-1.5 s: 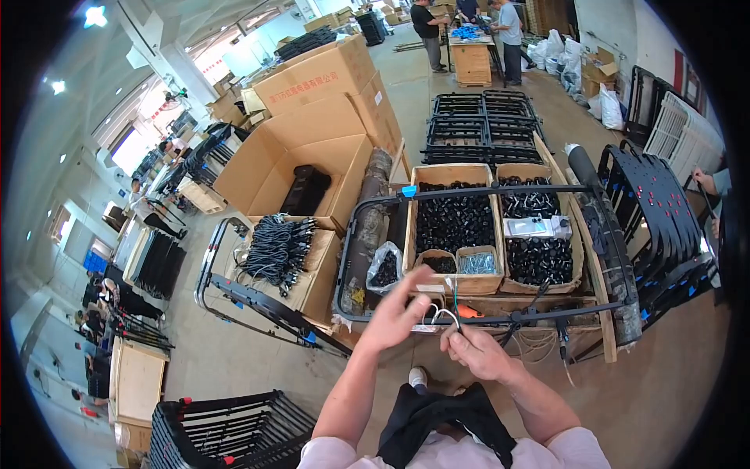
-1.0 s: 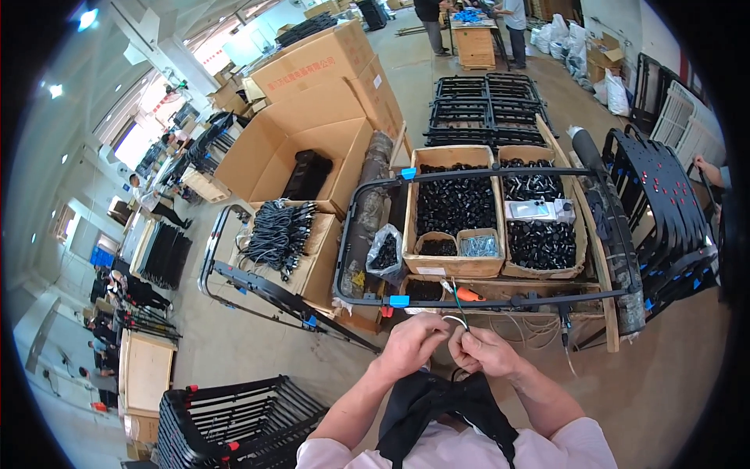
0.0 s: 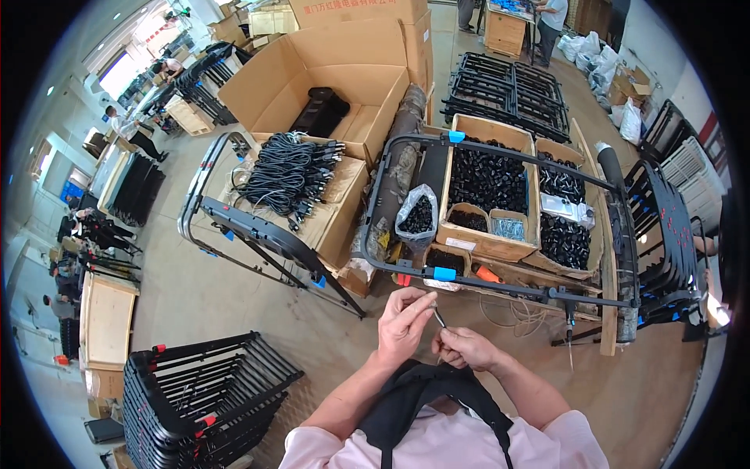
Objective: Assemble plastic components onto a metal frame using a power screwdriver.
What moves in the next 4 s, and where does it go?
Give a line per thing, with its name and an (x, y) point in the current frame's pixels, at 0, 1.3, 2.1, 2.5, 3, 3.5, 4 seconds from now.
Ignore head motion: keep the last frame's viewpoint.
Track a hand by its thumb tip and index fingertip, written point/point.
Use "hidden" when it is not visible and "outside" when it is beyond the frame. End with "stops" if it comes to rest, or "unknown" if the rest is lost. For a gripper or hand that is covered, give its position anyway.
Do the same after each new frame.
black power cord with exposed wires: (439, 318) (397, 307) (397, 299) (391, 302) (393, 286) (395, 268) (397, 253)
left hand: (430, 306)/(429, 289) (398, 277)/(398, 286) (389, 283)/(394, 286) (391, 323)/(393, 322) (380, 317)/(388, 322) (388, 312)/(395, 315) (390, 284)/(397, 288)
right hand: (444, 329)/(438, 352) (401, 305)/(397, 312) (397, 294)/(392, 301) (393, 279)/(386, 284) (393, 259)/(399, 267) (402, 221)/(404, 231) (423, 197)/(418, 204)

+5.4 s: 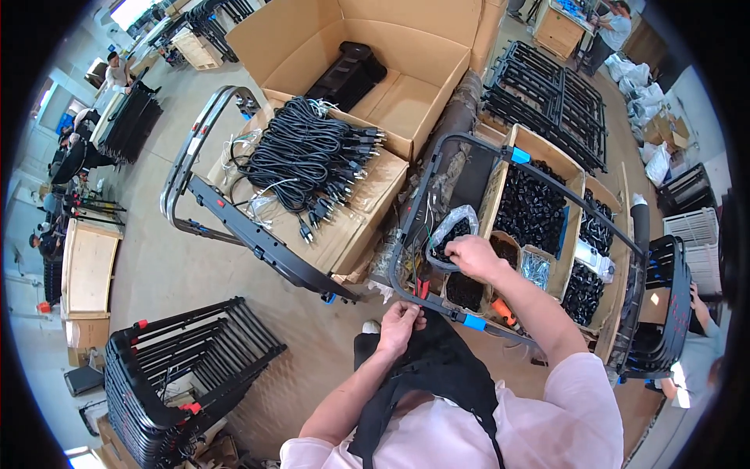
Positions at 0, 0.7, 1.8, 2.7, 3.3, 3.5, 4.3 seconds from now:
black power cord with exposed wires: (417, 301) (414, 302) (415, 313) (398, 317) (389, 321) (390, 322) (397, 316)
small black cord clip: hidden (449, 237) (423, 318) (403, 312) stops
left hand: (415, 306)/(416, 309) (416, 304)/(418, 307) (415, 304)/(415, 305) (408, 317)/(405, 318) (403, 320)/(409, 318) (402, 320)/(409, 320) (401, 320)/(403, 320)
right hand: (456, 258)/(453, 253) (456, 254)/(455, 239) (433, 317)/(430, 315) (412, 315)/(412, 305) (415, 314)/(414, 308) (411, 318)/(407, 311) (410, 331)/(412, 321)

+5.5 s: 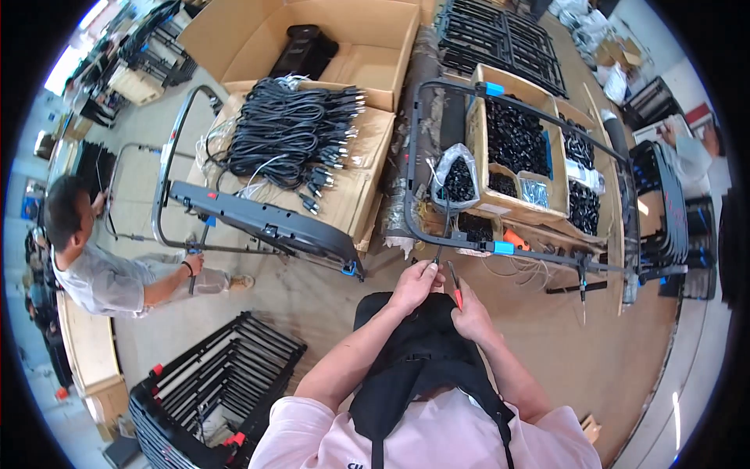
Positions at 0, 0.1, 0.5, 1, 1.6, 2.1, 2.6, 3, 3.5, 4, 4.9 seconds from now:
red-handled pliers: (456, 288) (452, 289) (447, 291) (446, 289) (436, 282) (435, 273) (442, 277) (438, 263) (434, 247) stops
black vented plastic cover: (304, 54) (304, 54) (304, 54) (304, 54) (304, 54) (304, 54) (304, 54) (304, 54) (304, 54) (302, 55) (309, 5)
left hand: (434, 266)/(440, 270) (434, 266)/(440, 270) (427, 267)/(431, 273) (424, 264)/(429, 268) (444, 222)/(428, 221) (445, 214)/(431, 216) (445, 216)/(431, 219) (431, 212)/(419, 214) (407, 143)/(401, 144) (291, 69)/(284, 70) outside
right hand: (457, 309)/(463, 278) (455, 310)/(461, 276) (451, 312)/(453, 277) (442, 314)/(452, 273) (431, 300)/(445, 263) (426, 293)/(445, 258) (438, 298)/(448, 266) (431, 274)/(437, 272) (411, 260)/(413, 264) (487, 314)/(483, 315) (527, 241)/(523, 244)

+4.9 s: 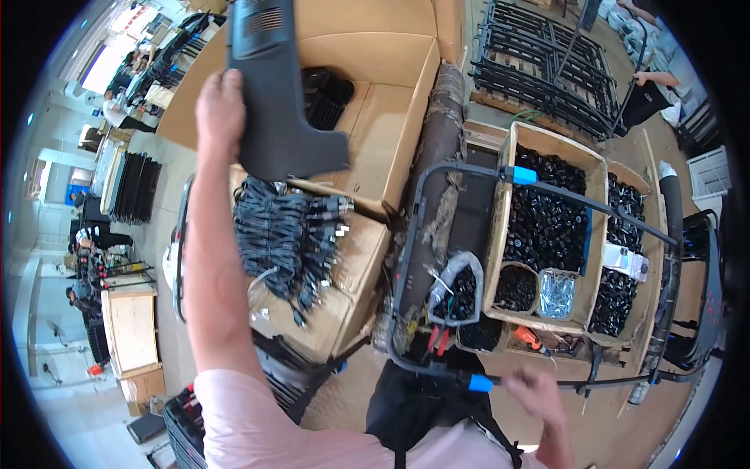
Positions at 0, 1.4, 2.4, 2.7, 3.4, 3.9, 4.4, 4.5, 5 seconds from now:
black vented plastic cover: (272, 94) (432, 266) stops
orange power screwdriver: (527, 338) (527, 338) (541, 348) (541, 380) (579, 408) (548, 383) (514, 353) (509, 345) (472, 279)
handful of small black screws: hidden hidden hidden (472, 339) (507, 355) (466, 352) (452, 326) (448, 323) hidden
left hand: (235, 68)/(234, 73) (497, 342)/(497, 334) (477, 327)/(472, 327) (485, 334)/(481, 340) (517, 338)/(519, 345) (460, 325)/(471, 335) (436, 298)/(452, 304) (433, 295)/(450, 300) (394, 288)/(404, 280)
right hand: (509, 384)/(509, 381) (531, 377)/(524, 377) (532, 338)/(529, 338) (537, 373)/(539, 364) (560, 408)/(586, 383) (524, 392)/(548, 363) (487, 360)/(508, 326) (483, 352)/(501, 320) (440, 291)/(453, 252)

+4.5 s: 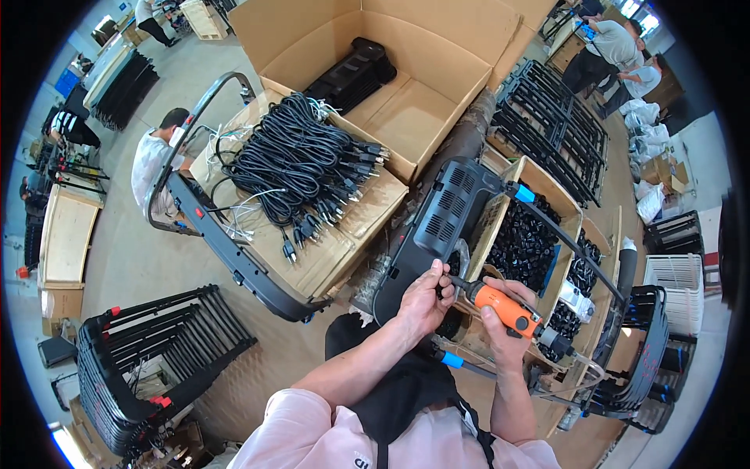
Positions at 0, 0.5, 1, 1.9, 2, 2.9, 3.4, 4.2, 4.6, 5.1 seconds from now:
orange power screwdriver: (506, 310) (488, 244) (476, 229) (455, 228) (453, 228) (506, 368) (482, 402) (469, 367) (455, 368) (465, 379)
handful of small black screws: (439, 290) hidden hidden hidden hidden (423, 357) (418, 377) (402, 368) (408, 371) (401, 364)
left hand: (433, 260)/(447, 269) (395, 245)/(405, 241) (412, 254)/(407, 239) (413, 253)/(409, 239) (414, 252)/(409, 239) (429, 333)/(438, 338) (421, 355)/(430, 362) (403, 348)/(414, 354) (413, 354)/(423, 359) (404, 342)/(414, 348)
right hand: (485, 310)/(507, 283) (463, 245)/(481, 215) (450, 233)/(463, 205) (431, 235)/(434, 216) (429, 234)/(433, 213) (488, 373)/(511, 346) (461, 407)/(481, 385) (448, 370)/(463, 345) (432, 371)/(441, 353) (441, 384)/(458, 357)

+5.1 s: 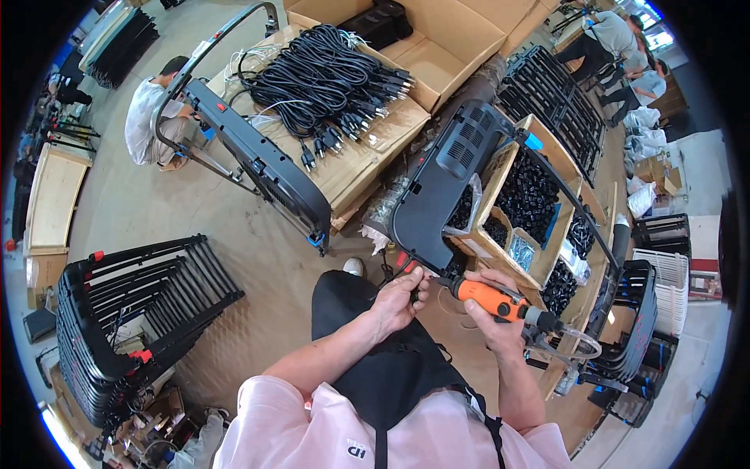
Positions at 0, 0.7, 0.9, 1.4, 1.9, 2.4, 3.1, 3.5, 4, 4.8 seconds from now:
orange power screwdriver: (491, 300) (472, 283) (466, 276) (454, 265) (477, 264) (474, 248) (453, 204) (441, 205) (486, 202) (584, 157)
handful of small black screws: (415, 294) (418, 286) (417, 291) (408, 290) (415, 274) (422, 257) hidden hidden (409, 232) (518, 175)
left hand: (419, 270)/(429, 277) (415, 263)/(430, 267) (415, 267)/(429, 272) (411, 265)/(424, 267) (412, 241)/(424, 247) (412, 229)/(431, 234) (420, 240)/(430, 247) (414, 233)/(424, 238) (409, 204)/(422, 211) (518, 149)/(527, 154)
right hand: (468, 304)/(484, 274) (450, 286)/(463, 257) (444, 278)/(454, 250) (432, 270)/(437, 249) (458, 272)/(467, 237) (455, 259)/(466, 222) (432, 212)/(443, 181) (419, 213)/(423, 191) (459, 211)/(474, 176) (571, 156)/(576, 139)

